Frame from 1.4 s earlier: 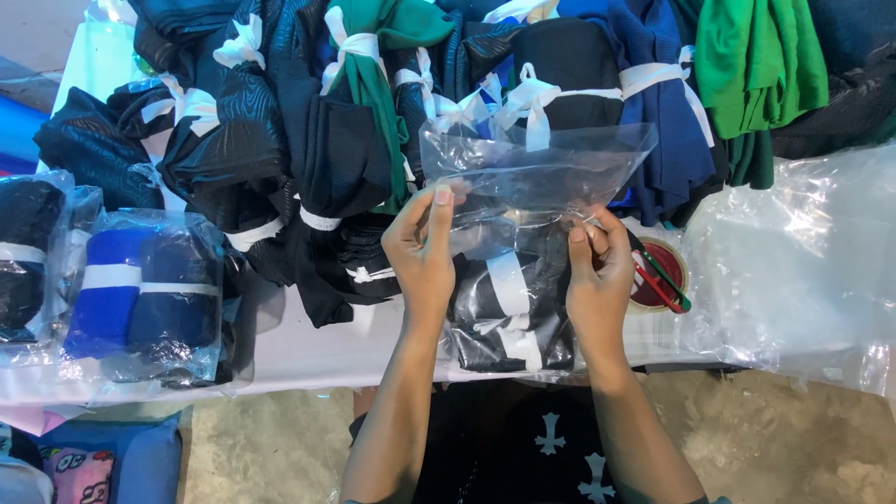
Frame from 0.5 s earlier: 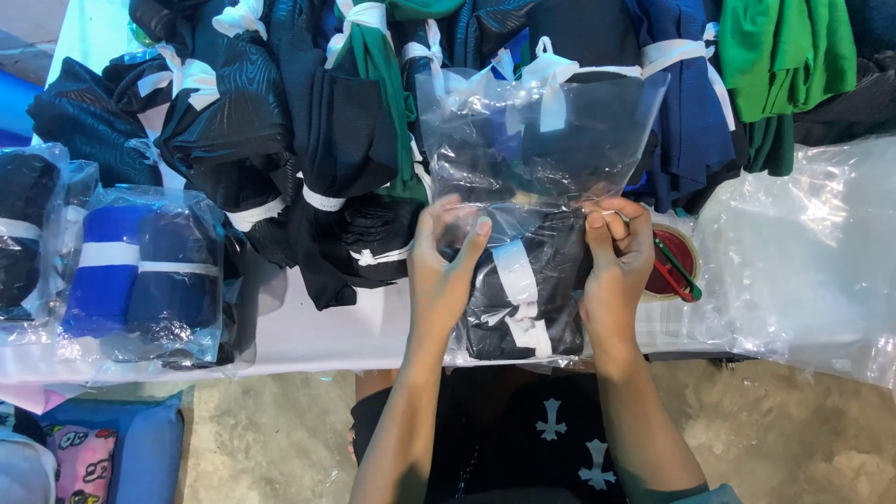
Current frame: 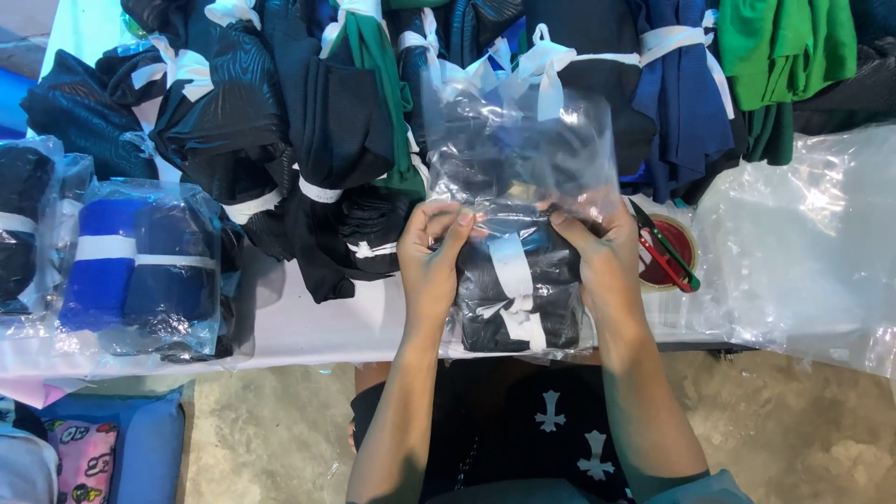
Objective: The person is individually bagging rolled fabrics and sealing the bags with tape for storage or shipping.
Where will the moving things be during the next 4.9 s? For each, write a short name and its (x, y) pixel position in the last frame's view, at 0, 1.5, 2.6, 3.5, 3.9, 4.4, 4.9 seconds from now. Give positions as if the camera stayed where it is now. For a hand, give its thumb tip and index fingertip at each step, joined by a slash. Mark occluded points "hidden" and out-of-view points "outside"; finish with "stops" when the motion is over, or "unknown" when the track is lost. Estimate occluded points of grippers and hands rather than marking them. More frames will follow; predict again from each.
clear plastic bag of black fabric rolls: (519, 273) (508, 271) (508, 255) (504, 244) (514, 242) (509, 243) (530, 224)
left hand: (474, 213)/(463, 209) (414, 230)/(427, 240) (469, 227)/(438, 210) (495, 258)/(454, 224) (513, 285)/(466, 226) (490, 266)/(455, 218) (487, 268)/(459, 219)
right hand: (547, 214)/(567, 211) (582, 217)/(581, 232) (564, 255)/(588, 191) (521, 255)/(557, 196) (539, 254)/(570, 203) (538, 272)/(558, 208) (543, 268)/(573, 214)

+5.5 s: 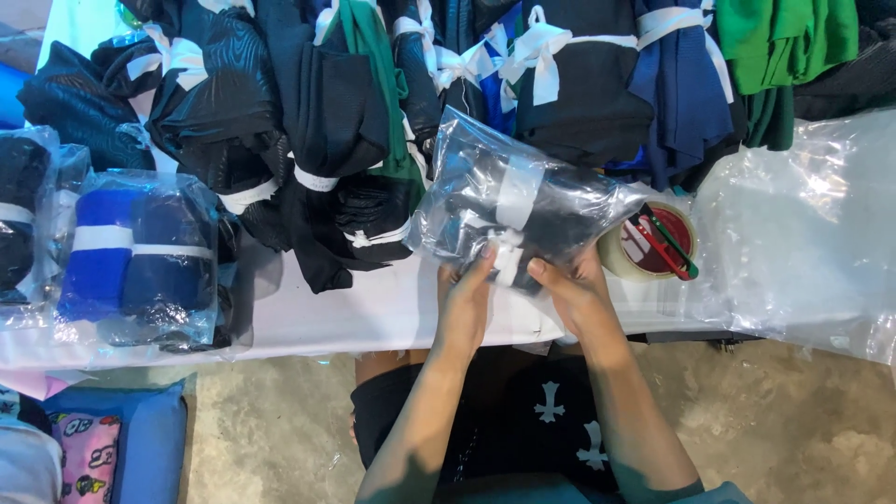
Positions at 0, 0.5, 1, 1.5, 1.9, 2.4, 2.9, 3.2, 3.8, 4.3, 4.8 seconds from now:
clear plastic bag of black fabric rolls: (518, 210) (475, 201) (544, 226) (527, 230) (493, 237) (502, 251) (509, 258) (512, 256) (511, 256) (511, 277) (511, 277)
red and green thread snips: (665, 241) (665, 241) (665, 241) (665, 241) (665, 241) (665, 241) (665, 241) (665, 241) (665, 241) (652, 236) (641, 232)
left hand: (504, 239)/(477, 243) (501, 256)/(471, 231) (490, 271)/(512, 241) (493, 229)/(448, 216) (484, 243)/(411, 202) (481, 245)/(437, 193) (509, 241)/(506, 204) (510, 239)/(508, 204) (509, 237)/(508, 205) (598, 243)/(586, 202) (679, 265)/(604, 227)
right hand: (522, 267)/(560, 207) (505, 259)/(534, 196) (486, 337)/(538, 242) (533, 288)/(526, 248) (601, 258)/(594, 211) (546, 237)/(581, 198) (524, 242)/(524, 199) (519, 241)/(520, 202) (524, 238)/(523, 203) (621, 248)/(643, 203) (618, 283)/(673, 210)

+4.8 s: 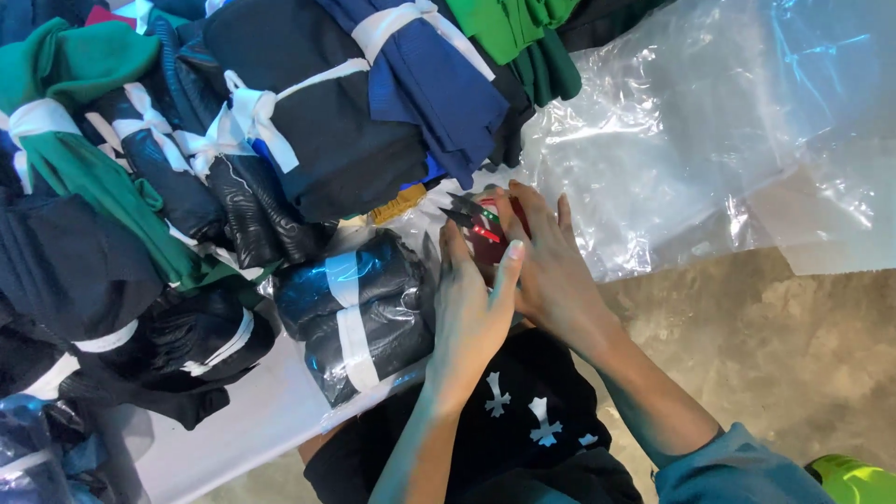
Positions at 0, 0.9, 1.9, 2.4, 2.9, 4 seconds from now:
roll of clear packing tape: (487, 235) (276, 296) (280, 289) (291, 294) (282, 284) (286, 284)
red and green thread snips: (479, 221) (309, 285) (377, 258) (387, 256) (350, 299) (362, 283)
left hand: (519, 244)/(452, 224) (272, 317)/(242, 252) (330, 324)/(233, 254) (351, 320)/(248, 268) (303, 307)/(237, 256) (304, 308)/(236, 271)
right hand: (484, 275)/(499, 187) (313, 322)/(287, 238) (380, 271)/(367, 278) (383, 268)/(368, 270) (335, 308)/(344, 316) (356, 297)/(350, 299)

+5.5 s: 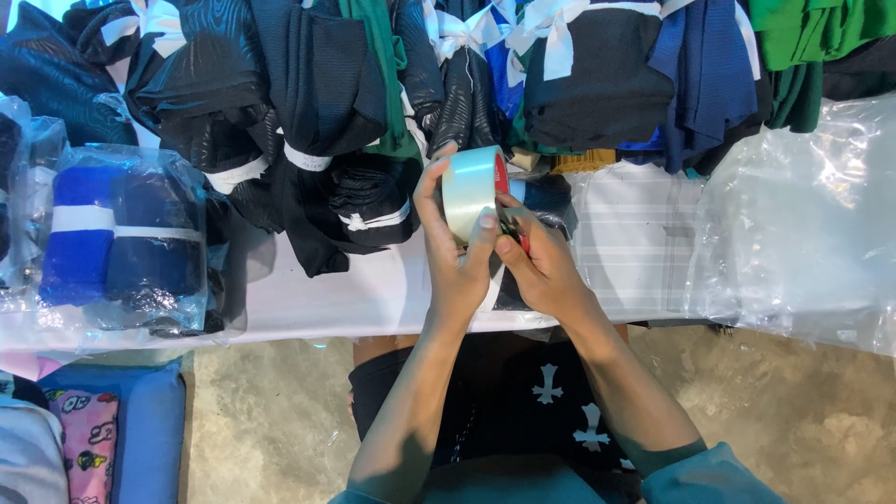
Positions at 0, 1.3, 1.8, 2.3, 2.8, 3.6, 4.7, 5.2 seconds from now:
roll of clear packing tape: (475, 193) (483, 201) (493, 200) (492, 201) (488, 201) (491, 201) (499, 215) (502, 218)
red and green thread snips: (515, 231) (531, 228) (541, 219) (538, 219) (535, 220) (541, 223) (557, 208) (557, 206)
left hand: (497, 211)/(448, 157) (513, 222)/(460, 151) (504, 231)/(465, 149) (504, 233)/(466, 154) (497, 225)/(461, 155) (507, 239)/(465, 152) (506, 245)/(481, 170) (506, 246)/(493, 170)
right hand: (498, 241)/(487, 219) (537, 229)/(526, 268) (535, 224)/(528, 259) (533, 229)/(524, 263) (528, 225)/(522, 261) (529, 229)/(528, 264) (546, 205)/(515, 172) (546, 207)/(514, 210)

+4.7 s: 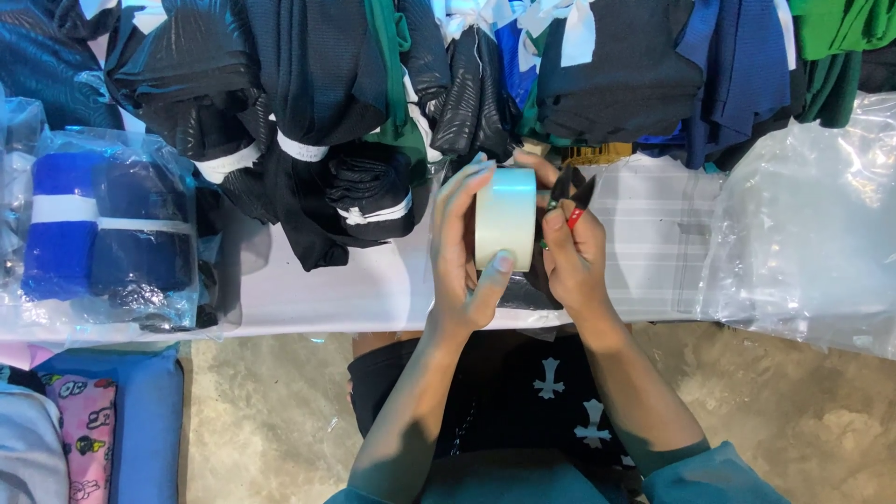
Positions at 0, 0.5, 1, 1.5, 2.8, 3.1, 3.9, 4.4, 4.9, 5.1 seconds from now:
roll of clear packing tape: (505, 218) (508, 221) (509, 223) (515, 220) (509, 218) (508, 218) (496, 207) (506, 202) (509, 194) (508, 190)
red and green thread snips: (567, 210) (567, 208) (561, 216) (561, 209) (554, 203) (553, 202) (570, 192) (577, 212) (570, 188) (570, 182)
left hand: (513, 252)/(487, 170) (512, 253)/(499, 170) (522, 262)/(507, 193) (532, 258)/(510, 178) (516, 255)/(502, 160) (518, 251)/(498, 155) (506, 248)/(465, 142) (500, 260)/(466, 145) (482, 216)/(476, 139) (486, 220)/(475, 141)
right hand: (556, 207)/(523, 170) (556, 209)/(520, 211) (549, 216)/(533, 248) (550, 204)/(529, 238) (535, 192)/(507, 166) (535, 193)/(504, 170) (553, 193)/(544, 149) (552, 243)/(519, 230) (534, 224)/(523, 233) (534, 224)/(522, 226)

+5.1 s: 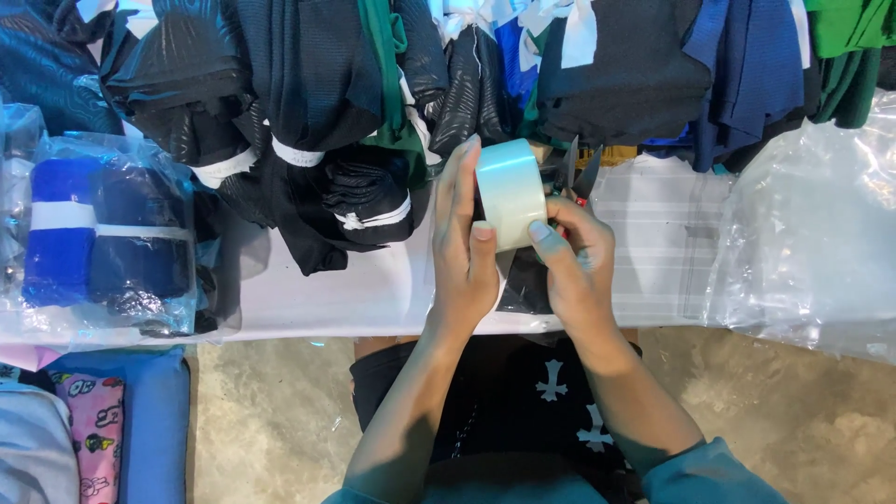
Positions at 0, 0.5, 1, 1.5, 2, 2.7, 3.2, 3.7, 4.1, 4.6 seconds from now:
red and green thread snips: (575, 186) (577, 183) (580, 181) (579, 182) (552, 207) stops
left hand: (487, 227)/(477, 143) (493, 224)/(488, 146) (505, 218)/(494, 148) (503, 217)/(498, 152) (500, 217)/(491, 172) (516, 247)/(491, 188) (498, 231)/(485, 187) (501, 230)/(484, 183) (494, 224)/(487, 177) (502, 214)/(486, 176)
right hand: (537, 229)/(526, 230) (536, 228)/(530, 219) (537, 225)/(534, 228) (533, 222)/(532, 229) (505, 243)/(509, 257) (514, 243)/(514, 257) (508, 247)/(511, 264) (520, 241)/(510, 256) stops

